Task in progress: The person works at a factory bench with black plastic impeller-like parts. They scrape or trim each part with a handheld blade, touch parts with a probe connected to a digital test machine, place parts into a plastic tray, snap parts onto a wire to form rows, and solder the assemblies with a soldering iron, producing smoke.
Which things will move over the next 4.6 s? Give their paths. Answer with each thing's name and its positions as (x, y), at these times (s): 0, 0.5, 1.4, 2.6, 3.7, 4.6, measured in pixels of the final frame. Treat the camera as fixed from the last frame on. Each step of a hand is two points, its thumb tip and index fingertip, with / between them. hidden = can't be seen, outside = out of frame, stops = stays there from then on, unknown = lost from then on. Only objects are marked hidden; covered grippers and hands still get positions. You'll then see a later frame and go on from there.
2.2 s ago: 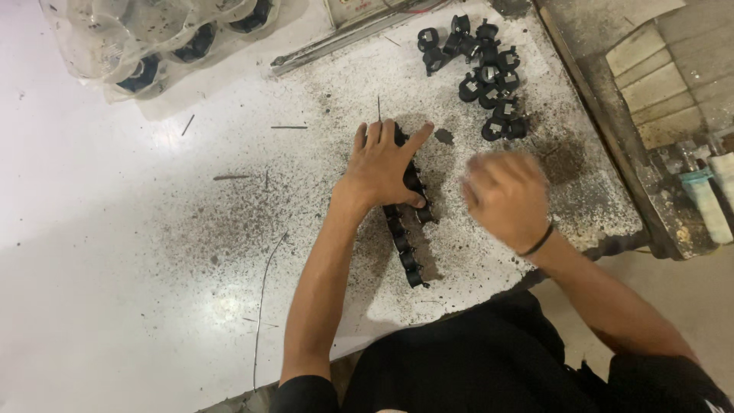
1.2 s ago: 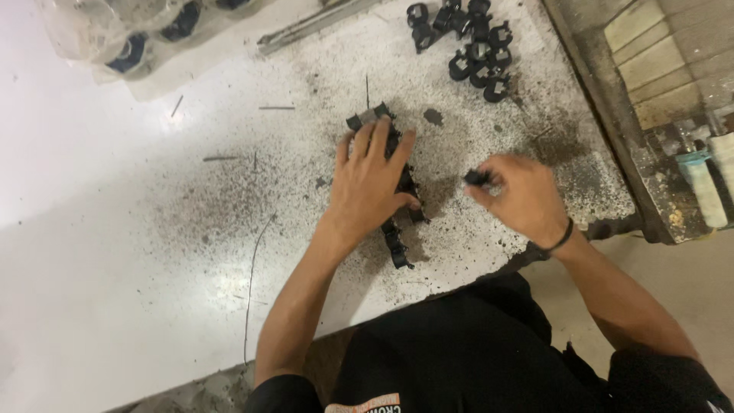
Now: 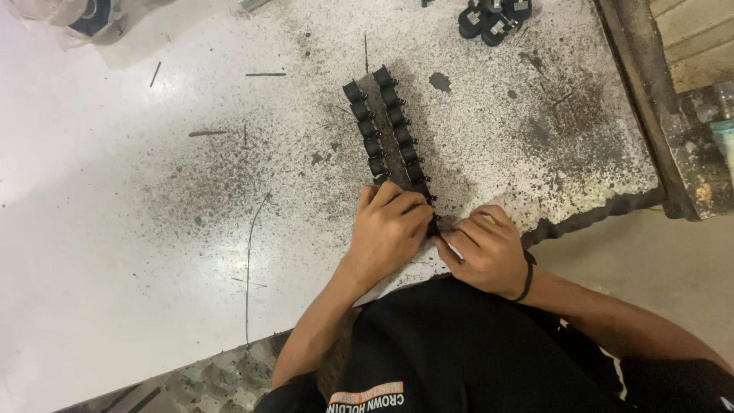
black plastic ring part: (471, 22) (464, 35) (406, 61) hidden hidden hidden
black plastic ring part: (494, 31) (474, 43) (440, 63) (419, 80) hidden hidden
black plastic ring part: hidden hidden (488, 8) (448, 118) (421, 94) hidden
black plastic ring part: hidden hidden hidden (519, 11) (516, 7) (437, 145)
left hand: (425, 219)/(428, 213) (387, 103)/(388, 91) (401, 68)/(404, 49) (420, 90)/(432, 66) (430, 117)/(445, 62) (436, 136)/(446, 59)
right hand: (439, 241)/(448, 237) (467, 55)/(451, 42) (452, 62)/(439, 42) (456, 126)/(450, 109) (497, 27)/(515, 14) (537, 4)/outside

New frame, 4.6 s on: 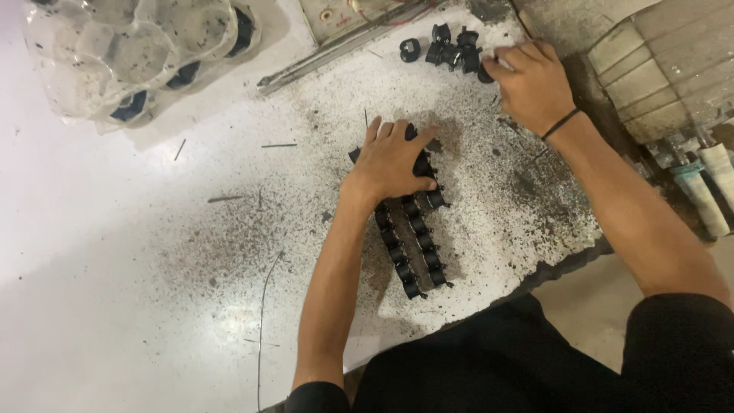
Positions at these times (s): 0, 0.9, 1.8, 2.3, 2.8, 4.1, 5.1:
black plastic ring part: (487, 71) (445, 216) stops
black plastic ring part: (470, 62) (469, 62) (452, 233) stops
black plastic ring part: (454, 56) (454, 56) (454, 56) (468, 172) (463, 247) hidden (459, 249)
black plastic ring part: (436, 53) (436, 53) (436, 53) (436, 53) (436, 53) (469, 262) (464, 266)
black plastic ring part: (442, 34) (442, 34) (442, 34) (442, 34) hidden hidden (448, 99)
left hand: (434, 190)/(436, 126) (440, 209)/(446, 125) (441, 226)/(446, 125) (447, 247)/(449, 237) (448, 243)/(453, 234) (457, 257)/(460, 248) (411, 136)/(412, 123)
right hand: (507, 80)/(488, 64) (460, 76)/(482, 53) (453, 107)/(458, 94) (477, 173)/(473, 165) (469, 214)/(476, 215) (474, 247)/(482, 238) (462, 99)/(448, 94)

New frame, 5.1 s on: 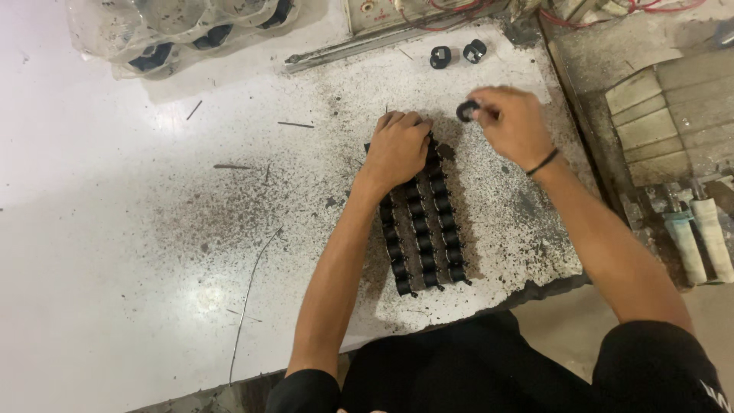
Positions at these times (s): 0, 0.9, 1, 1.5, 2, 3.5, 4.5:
black plastic ring part: (467, 111) (453, 142) hidden hidden hidden hidden (463, 165)
black plastic ring part: (474, 52) (473, 97) (477, 157) (461, 172) (457, 166) hidden (467, 183)
black plastic ring part: (440, 57) (440, 57) (440, 57) (440, 57) (451, 82) (469, 198) (470, 200)
long thin solder wire: (247, 298) (247, 298) (247, 298) (247, 298) (247, 298) (247, 298) (238, 335)
left hand: (425, 141)/(428, 128) (446, 149)/(449, 134) (447, 149)/(450, 139) (448, 155)/(459, 143) (459, 180)/(468, 150) (467, 213)/(482, 167) (268, 232)/(268, 230)
right hand: (479, 114)/(467, 107) (483, 95)/(476, 94) (489, 147)/(480, 143) (467, 170)/(472, 173) (453, 83)/(452, 85) (533, 248)/(541, 239) (560, 251)/(561, 242)

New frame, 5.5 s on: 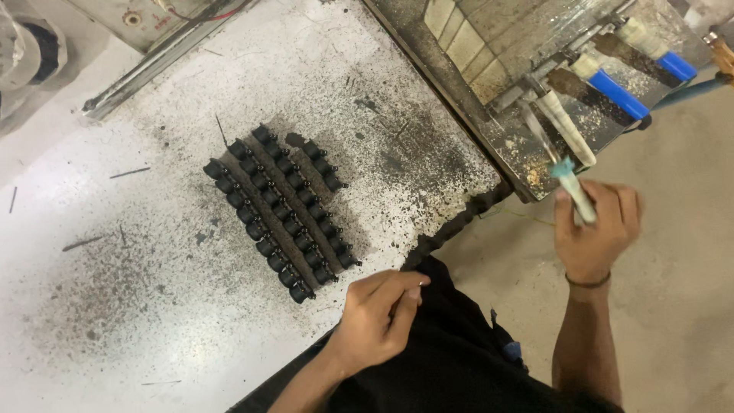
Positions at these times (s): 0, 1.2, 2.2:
soldering iron with white and teal handle: (570, 184) (443, 148) (416, 142)
long thin solder wire: (420, 285) (211, 324) (290, 316)
left hand: (418, 288)/(428, 279) (237, 148)/(242, 133) (336, 167)/(335, 157)
right hand: (558, 191)/(576, 187) (453, 150)/(441, 139) (416, 151)/(423, 132)

